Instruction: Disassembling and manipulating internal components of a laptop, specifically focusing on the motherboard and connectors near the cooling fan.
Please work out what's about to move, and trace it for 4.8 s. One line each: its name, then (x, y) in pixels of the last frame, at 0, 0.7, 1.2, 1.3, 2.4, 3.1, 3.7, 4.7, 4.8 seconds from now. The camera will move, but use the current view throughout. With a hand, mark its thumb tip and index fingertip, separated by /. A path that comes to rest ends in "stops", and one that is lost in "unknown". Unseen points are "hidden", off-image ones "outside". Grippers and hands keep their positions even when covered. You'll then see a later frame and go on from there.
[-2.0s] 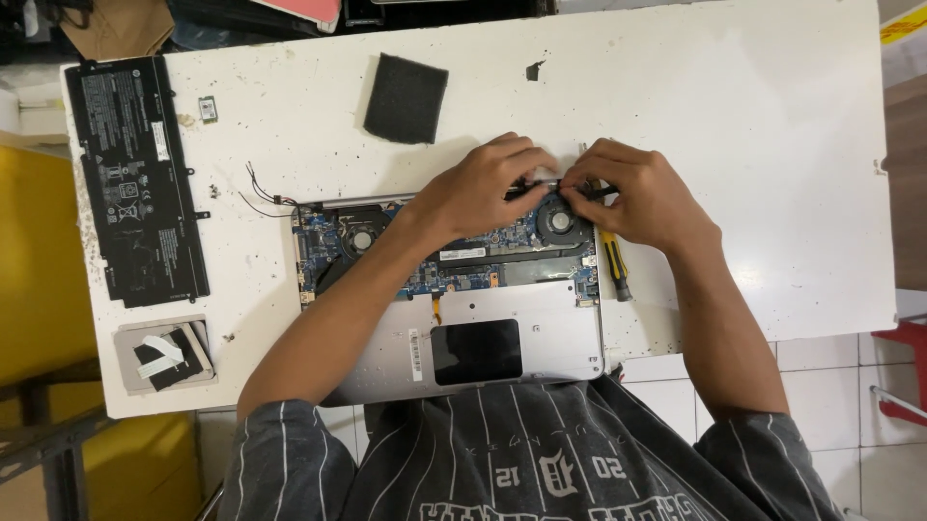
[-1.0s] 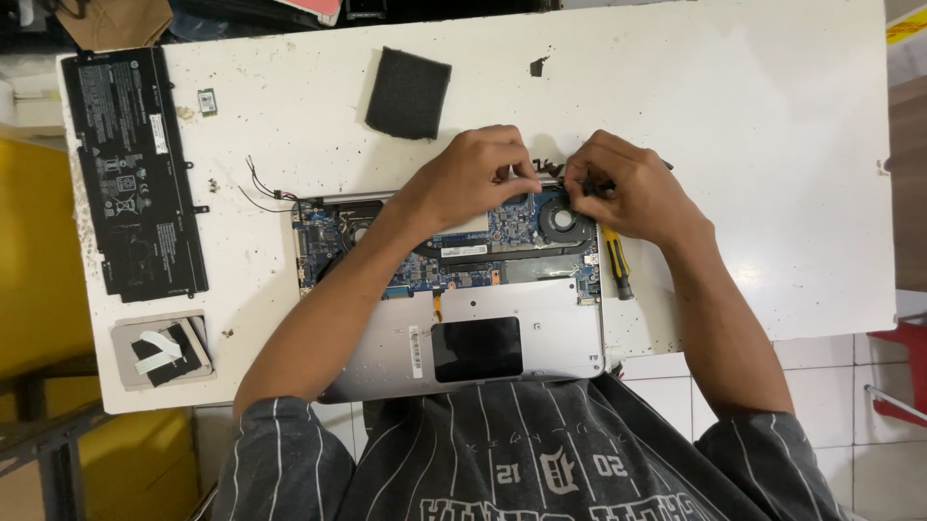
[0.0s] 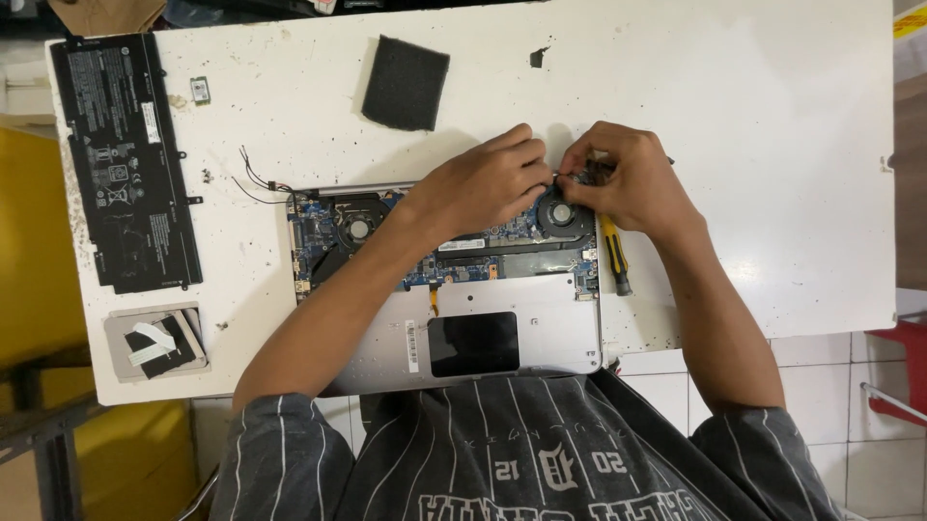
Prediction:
black plastic pry tool: (600, 168) (596, 145) (605, 209) (605, 209) hidden hidden hidden (590, 192) (590, 192)
left hand: (545, 187)/(535, 185) (530, 182)/(528, 184) (522, 183)/(529, 186) (522, 182)/(530, 184) (510, 171)/(535, 179) (530, 169)/(531, 171) (536, 187)/(537, 181) (523, 200)/(533, 196) (525, 202)/(533, 197)
right hand: (557, 190)/(566, 170) (563, 185)/(573, 164) (584, 199)/(575, 192) (583, 196)/(574, 189) (598, 200)/(568, 182) (581, 195)/(551, 174) (589, 210)/(556, 186) (561, 202)/(558, 190) (561, 203)/(557, 189)

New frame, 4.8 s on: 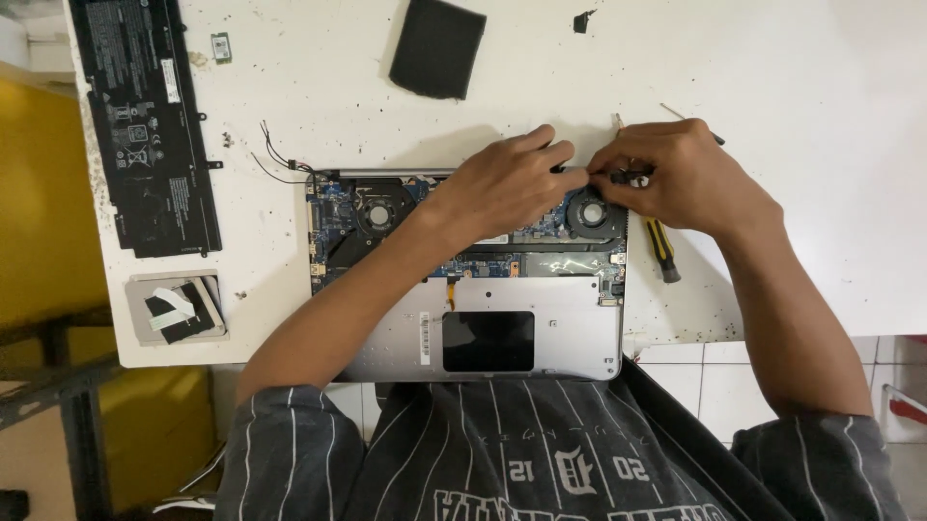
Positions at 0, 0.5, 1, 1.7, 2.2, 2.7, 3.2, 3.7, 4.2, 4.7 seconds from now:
black plastic pry tool: (632, 175) (609, 145) (630, 148) (632, 158) (633, 166) (610, 199) (598, 213) (593, 218) stops
black laptop cable with connector: (588, 175) (588, 173) (583, 170) (570, 171) (572, 156) (565, 190) (554, 186) (558, 180) stops
left hand: (559, 183)/(567, 178) (556, 175)/(579, 178) (572, 179)/(576, 169) (560, 180)/(558, 169) (549, 197)/(540, 189) (556, 222)/(544, 214) (532, 197)/(529, 194) (542, 189)/(539, 187) (542, 191)/(530, 189) (549, 187)/(532, 190)
right hand: (599, 186)/(595, 170) (595, 187)/(583, 152) (603, 166)/(608, 149) (571, 180)/(571, 159) (579, 165)/(582, 154) (569, 187)/(571, 185) (569, 196)/(574, 191) (569, 192)/(572, 193) (575, 197)/(574, 190) (576, 196)/(575, 193)

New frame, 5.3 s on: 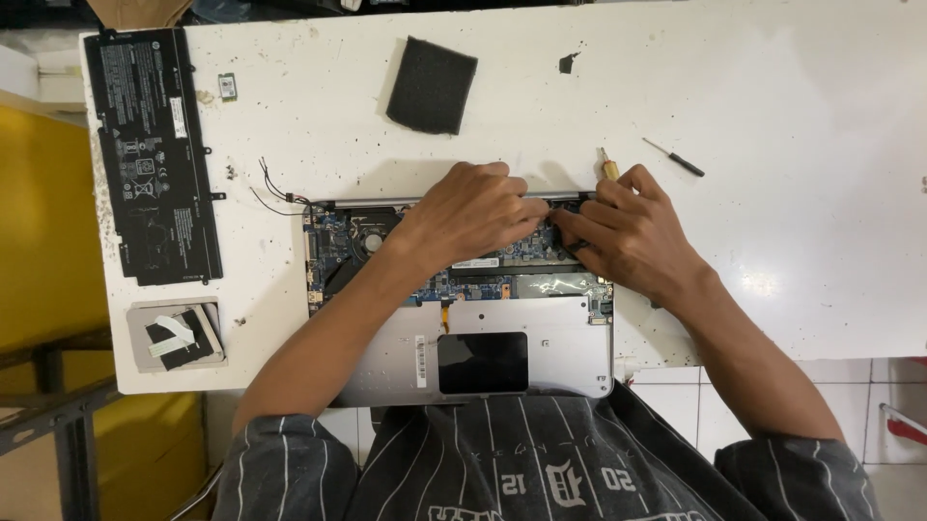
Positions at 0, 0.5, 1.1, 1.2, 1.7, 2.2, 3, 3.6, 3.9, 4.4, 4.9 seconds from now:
black plastic pry tool: (578, 245) (581, 244) hidden hidden hidden hidden hidden (649, 217) (635, 210) (597, 242) (587, 237)
left hand: (538, 214)/(525, 217) (541, 212)/(532, 213) (549, 220)/(542, 193) (547, 218)/(544, 191) (548, 222)/(542, 195) (549, 210)/(544, 195) (548, 211)/(542, 197) (558, 226)/(545, 196) (552, 243)/(553, 198) (541, 230)/(540, 208) (541, 233)/(535, 211)
right hand: (560, 227)/(569, 229) (562, 225)/(562, 224) (561, 235)/(569, 235) (562, 236)/(572, 241) (559, 229)/(567, 235) (568, 240)/(549, 231) (579, 253)/(549, 230) (614, 195)/(600, 187) (605, 191)/(596, 185) (560, 237)/(562, 230) (548, 231)/(547, 222)

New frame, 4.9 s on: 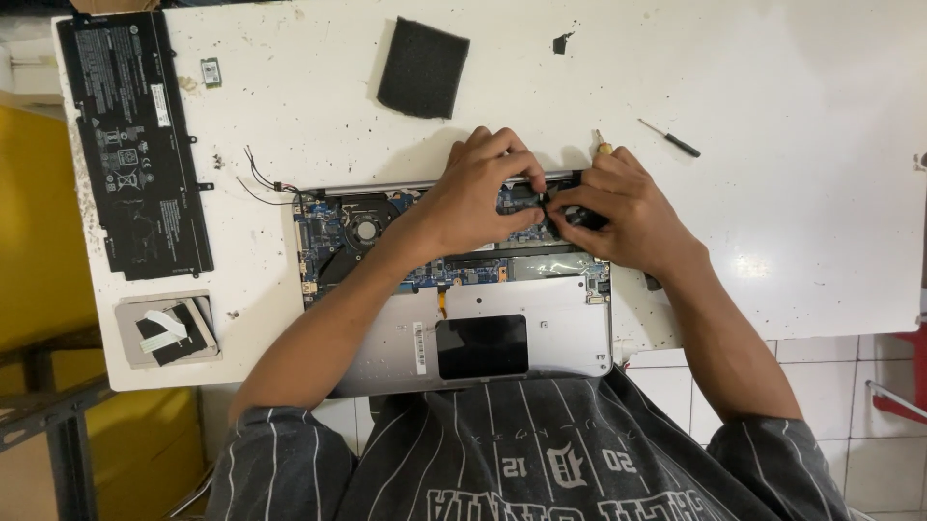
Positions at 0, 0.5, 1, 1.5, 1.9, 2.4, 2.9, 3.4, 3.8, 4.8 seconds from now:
left hand: (541, 216)/(534, 194) (502, 228)/(535, 214) (508, 230)/(544, 215) (507, 224)/(554, 207) (498, 225)/(536, 215) (508, 245)/(547, 225) (505, 236)/(537, 214) (513, 240)/(548, 220) (516, 237)/(549, 209) (509, 223)/(544, 205)

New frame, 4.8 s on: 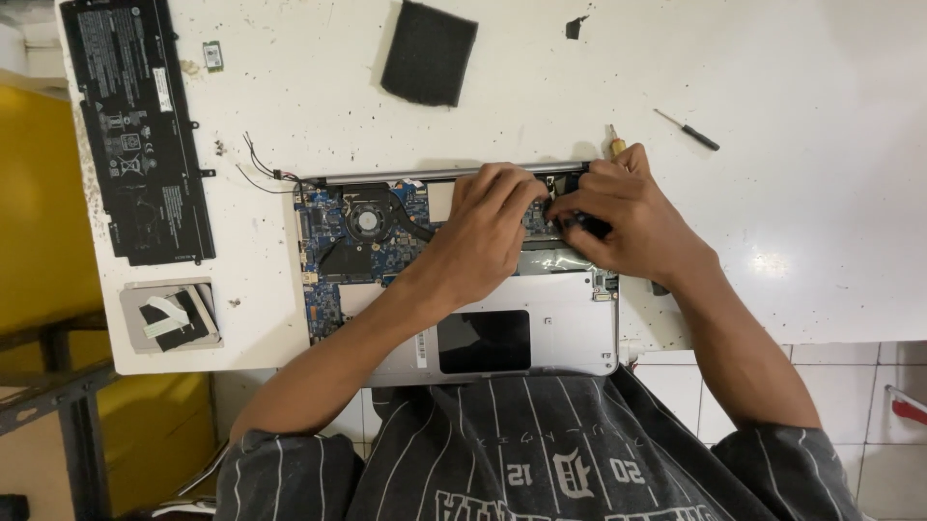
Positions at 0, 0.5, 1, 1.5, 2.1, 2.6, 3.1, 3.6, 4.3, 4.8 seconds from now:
black plastic pry tool: (594, 226) (588, 222) (580, 223) (638, 163) (661, 126) (562, 229) (522, 198) (514, 173) stops
small black-handled screwdriver: (688, 130) (688, 130) (688, 130) (688, 130) (688, 130) (688, 130) (689, 139) (601, 200) (595, 202) (605, 191)
left hand: (511, 218)/(547, 199) (507, 216)/(547, 194) (508, 213)/(544, 194) (504, 217)/(540, 202) (516, 216)/(536, 205) (548, 244)/(547, 225) (526, 209)/(516, 202) (512, 191)/(496, 202) stops
right hand: (558, 219)/(554, 215) (556, 217)/(551, 211) (558, 211)/(547, 203) (609, 168)/(598, 165) (662, 132)/(637, 113) (555, 252)/(554, 221) (685, 136)/(691, 133) (579, 195)/(572, 191) (575, 200)/(566, 198) (593, 183)/(582, 183)

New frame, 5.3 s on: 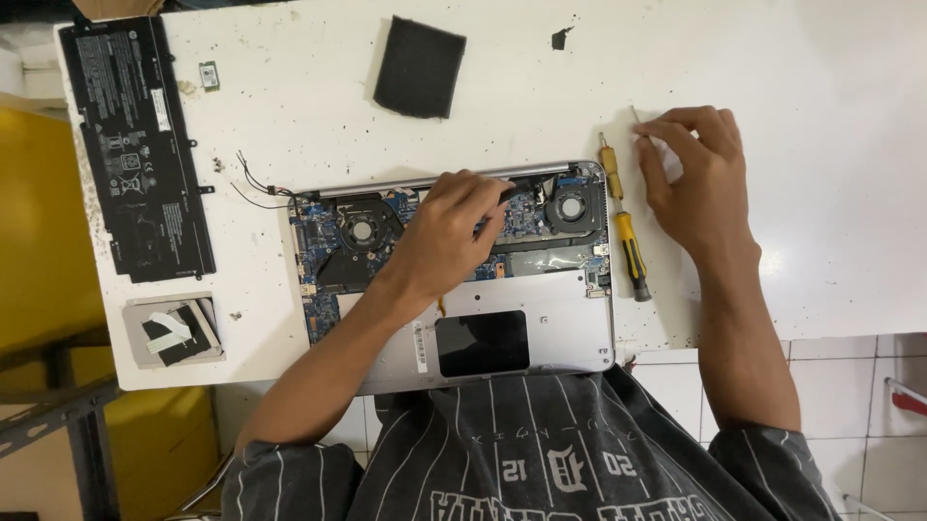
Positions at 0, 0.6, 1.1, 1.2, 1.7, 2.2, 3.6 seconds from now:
black plastic pry tool: (511, 192) (512, 186) (515, 204) (520, 212) (529, 221) (532, 135) (534, 159)
left hand: (511, 204)/(501, 219) (490, 196)/(521, 182) (508, 211)/(522, 203) (511, 216)/(529, 208) (525, 225)/(530, 217) (552, 192)/(530, 163) (558, 197)/(532, 179)
right hand: (647, 136)/(643, 125) (564, 188)/(556, 189) (570, 194)/(566, 195) (579, 192)/(573, 194) (583, 176)/(579, 169) (579, 182)/(580, 173) (561, 171)/(558, 170)

